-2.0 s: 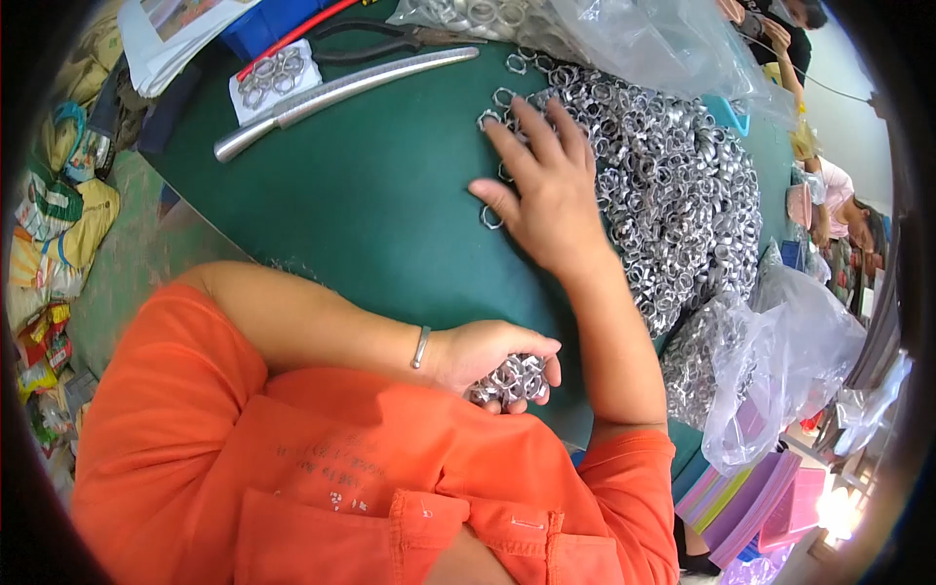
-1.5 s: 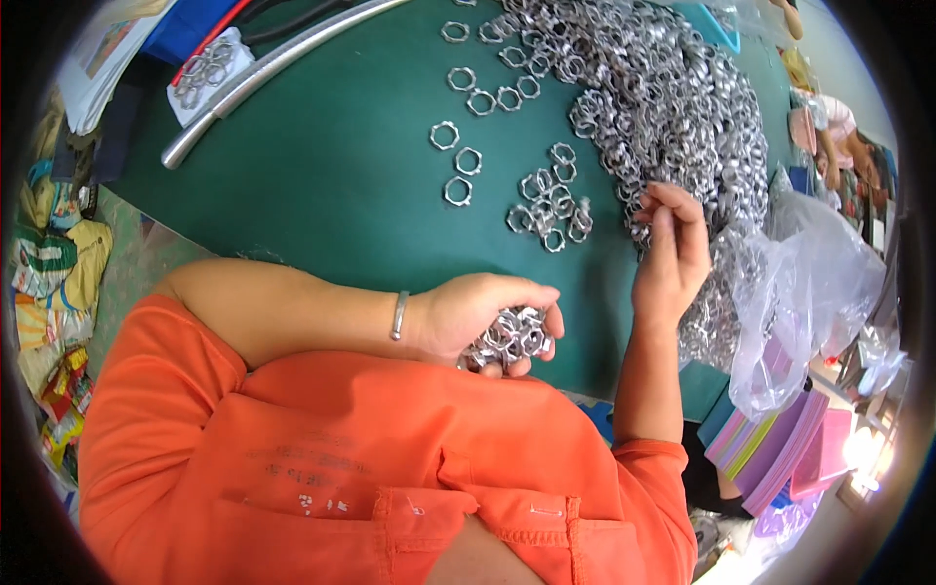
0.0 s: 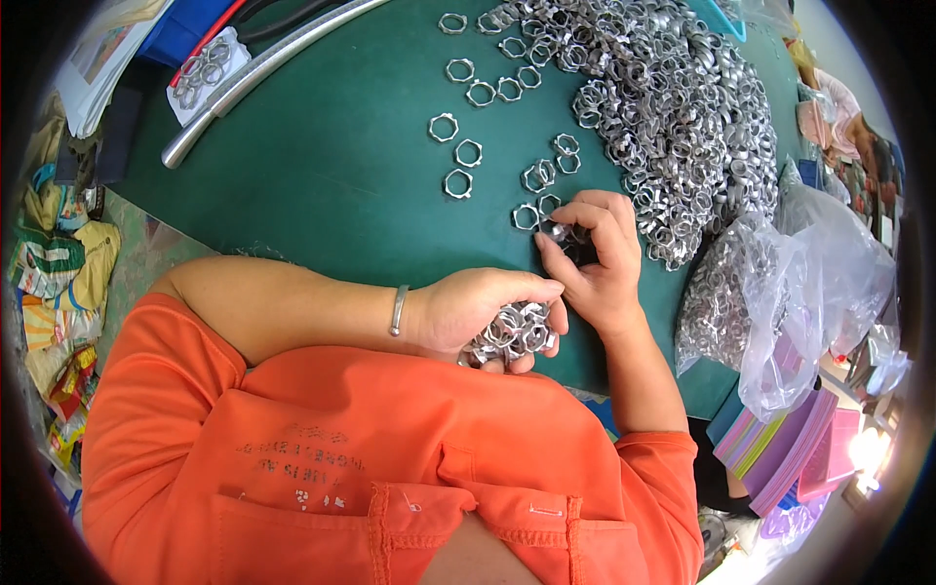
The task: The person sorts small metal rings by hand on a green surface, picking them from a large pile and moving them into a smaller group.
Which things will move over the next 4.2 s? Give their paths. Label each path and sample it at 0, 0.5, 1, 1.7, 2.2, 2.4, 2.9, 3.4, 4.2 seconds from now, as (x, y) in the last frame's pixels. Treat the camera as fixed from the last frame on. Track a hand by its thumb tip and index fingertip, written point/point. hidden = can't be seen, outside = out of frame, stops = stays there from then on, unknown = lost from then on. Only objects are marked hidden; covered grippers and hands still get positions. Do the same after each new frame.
handful of metal rings: (510, 332) (508, 334) (509, 332) (589, 248) hidden hidden hidden hidden hidden
clear plastic bag of rings: (750, 304) (750, 304) (750, 304) (750, 304) (755, 336) (755, 301) (757, 300) stops
left hand: (551, 280)/(554, 328) (552, 281)/(557, 329) (548, 280)/(554, 328) (618, 174)/(642, 228) (844, 314)/(816, 293) (847, 169)/(838, 174) outside (491, 123)/(524, 103) (518, 205)/(547, 270)
right hand: (544, 243)/(555, 209) (518, 227)/(526, 169) (544, 190)/(553, 150) (538, 270)/(542, 250) (635, 305)/(653, 302) (809, 311)/(815, 306) (823, 373)/(838, 355) (518, 150)/(524, 93) (550, 244)/(562, 213)

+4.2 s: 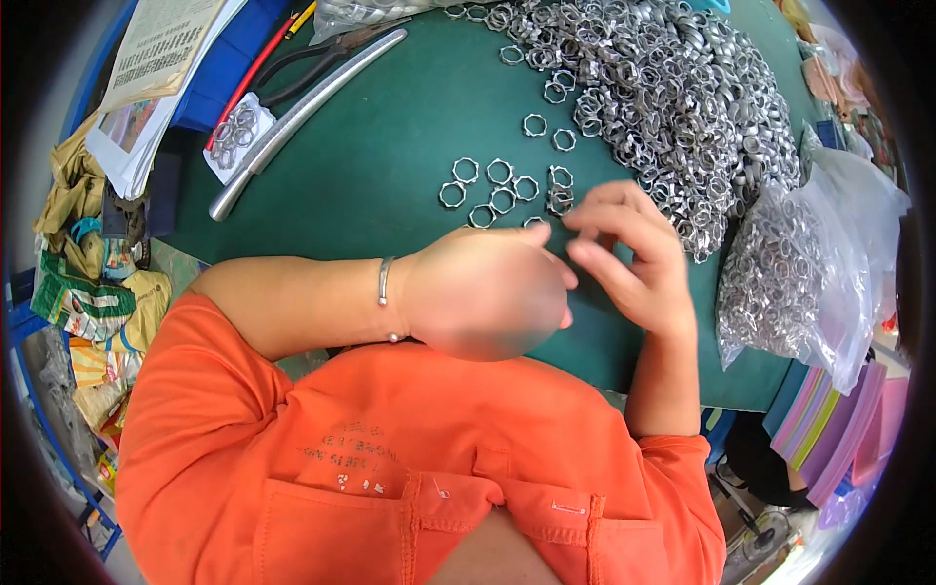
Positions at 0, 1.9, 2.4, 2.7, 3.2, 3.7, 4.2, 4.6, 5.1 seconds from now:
handful of metal rings: hidden (523, 312) (505, 295) (511, 299) (513, 295) (510, 299) (507, 307) stops
small cluster of metal rings: hidden hidden hidden hidden hidden (554, 180) (530, 208) stops
left hand: (537, 221)/(573, 279) (552, 276)/(555, 317) (520, 214)/(560, 269) (538, 243)/(559, 289) (537, 230)/(566, 283) (545, 253)/(560, 290) (543, 260)/(556, 289) (538, 259)/(553, 290) (527, 250)/(561, 299)
right hand: (571, 253)/(577, 223) (540, 269)/(546, 252) (520, 235)/(527, 228) (555, 162)/(569, 154) (562, 174)/(573, 175) (559, 198)/(560, 143) (687, 192)/(683, 185) (607, 218)/(611, 204) (626, 218)/(628, 211)

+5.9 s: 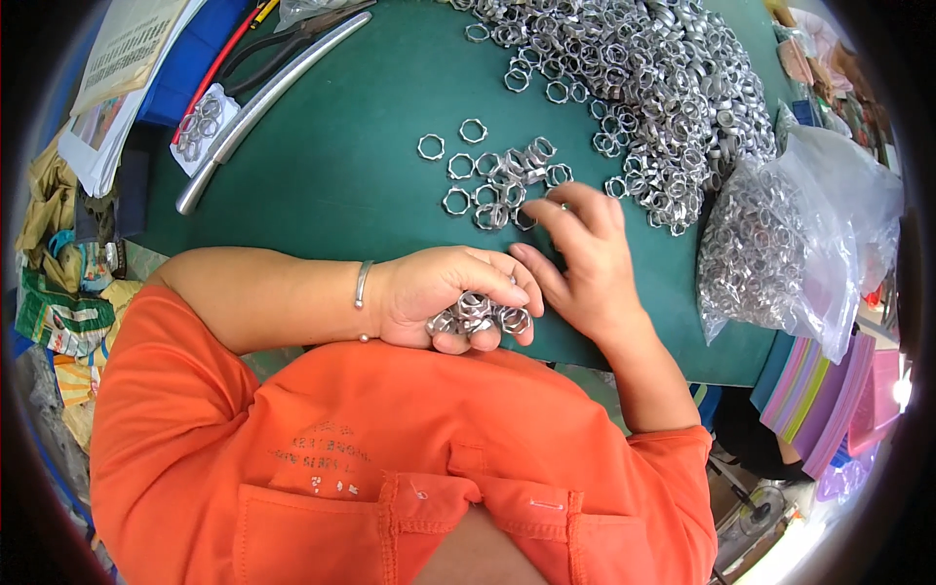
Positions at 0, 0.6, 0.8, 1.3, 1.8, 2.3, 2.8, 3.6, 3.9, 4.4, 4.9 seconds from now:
small cluster of metal rings: (505, 183) (505, 183) (505, 183) (505, 183) (505, 183) (505, 183) (505, 183) (505, 183) (505, 183) (505, 183) (488, 201)
left hand: (522, 291)/(530, 307) (527, 294)/(535, 309) (527, 295)/(534, 311) (527, 294)/(535, 310) (527, 273)/(535, 308) (520, 251)/(540, 298) (509, 236)/(542, 288) (525, 268)/(532, 316) stops
right hand: (527, 245)/(539, 216) (561, 205)/(571, 181) (545, 192)/(555, 143) (557, 187)/(565, 161) (543, 256)/(549, 233) (597, 230)/(610, 237) (462, 319)/(477, 289) (584, 174)/(611, 149) (564, 198)/(586, 185) (544, 186)/(530, 164) (542, 212)/(522, 189)

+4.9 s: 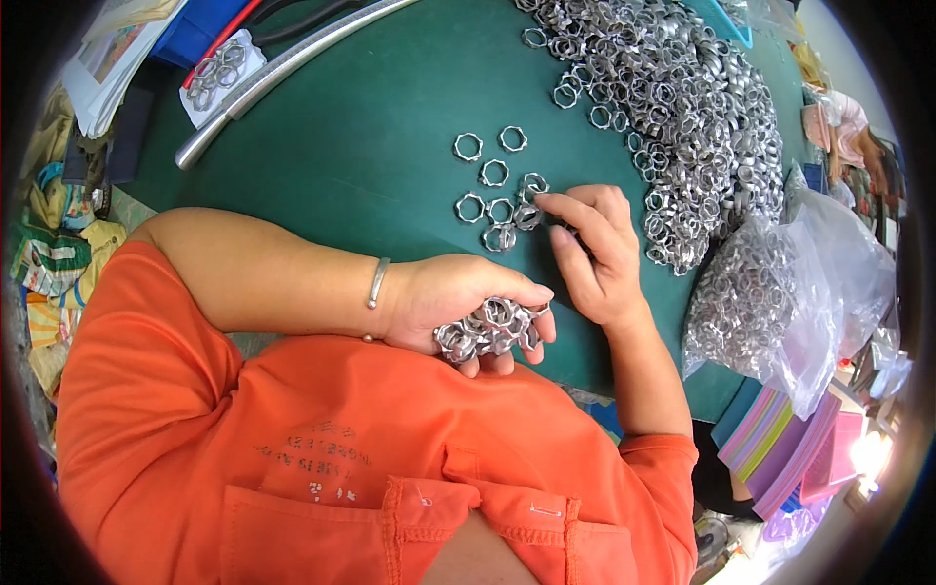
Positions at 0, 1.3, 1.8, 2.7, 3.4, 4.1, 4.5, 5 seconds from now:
handful of metal rings: (488, 331) (489, 343) (489, 337) (873, 246) hidden hidden hidden hidden
clear plastic bag of rings: (758, 307) (758, 307) (758, 307) (758, 307) (751, 314) (775, 313) (767, 326) (767, 326)
small cluster of metal rings: (509, 209) (516, 231) (517, 199) hidden hidden hidden hidden hidden
left hand: (543, 288)/(540, 335) (551, 313)/(541, 362) (546, 306)/(539, 352) unknown
right hand: (560, 230)/(548, 205) (520, 240)/(504, 208) (497, 208)/(498, 167) (533, 297)/(548, 281) (554, 304)/(569, 295) (875, 372)/(879, 369) (596, 344)/(620, 300) (599, 331)/(600, 315)

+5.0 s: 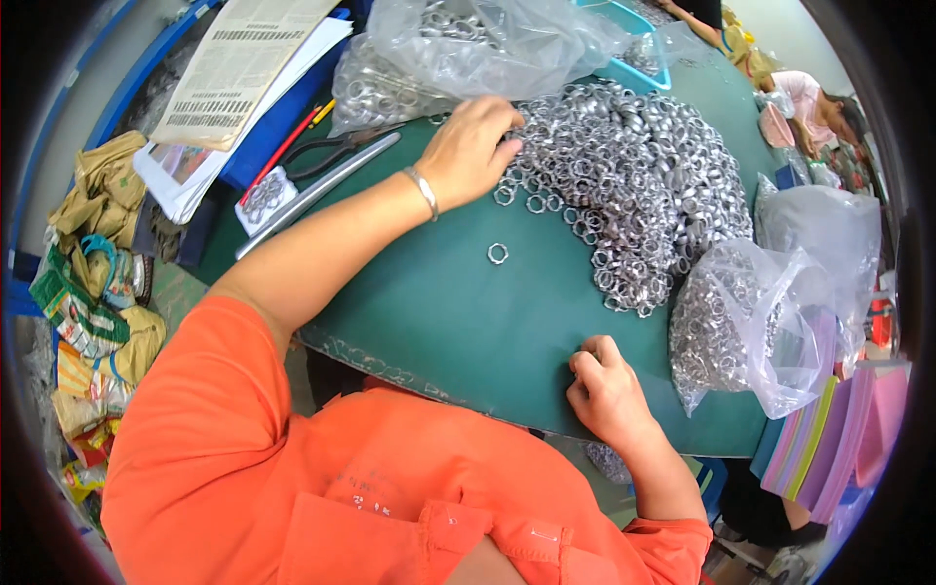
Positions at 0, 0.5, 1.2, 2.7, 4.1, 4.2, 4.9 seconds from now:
large pile of metal rings: (636, 175) (637, 189) (601, 206) (562, 208) stops
left hand: (516, 145)/(517, 124) (571, 168)/(577, 145) (476, 214)/(509, 184) (540, 390)/(546, 405) (534, 359)/(550, 404) (537, 388)/(537, 420) (535, 359)/(543, 405)
right hand: (580, 381)/(575, 365) (811, 293)/(833, 275) (480, 305)/(472, 254) (589, 344)/(593, 337) (561, 368)/(554, 354) (561, 353)/(551, 337) (560, 333)/(576, 345)

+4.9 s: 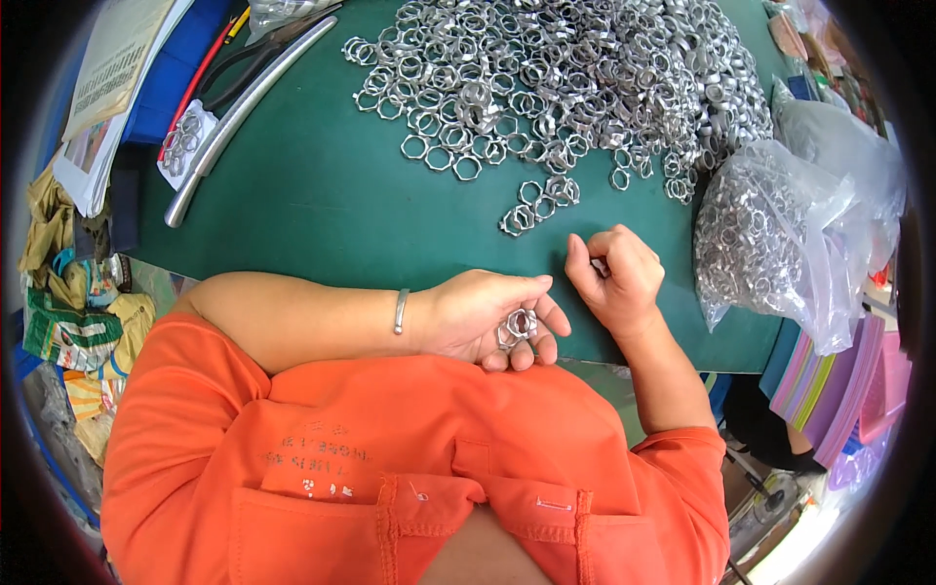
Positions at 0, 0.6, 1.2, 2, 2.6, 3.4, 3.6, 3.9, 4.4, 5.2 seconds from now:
handful of metal rings: (516, 328) (518, 326) (529, 326) (526, 328) (526, 336) (528, 315) (530, 310) (510, 321) (512, 323) (517, 325)
left hand: (543, 274)/(557, 331) (542, 274)/(558, 328) (553, 291)/(561, 329) (552, 292)/(557, 333) (560, 320)/(565, 335) (544, 280)/(568, 308) (546, 260)/(576, 298) (534, 252)/(564, 291) (546, 273)/(562, 311) (549, 265)/(570, 312)
right hand: (570, 239)/(591, 254) (568, 244)/(578, 248) (569, 220)/(573, 192) (559, 256)/(581, 215) (529, 255)/(537, 241) (603, 232)/(620, 244) (620, 202)/(633, 223) (537, 288)/(572, 233) (618, 246)/(613, 234) (568, 250)/(566, 224)

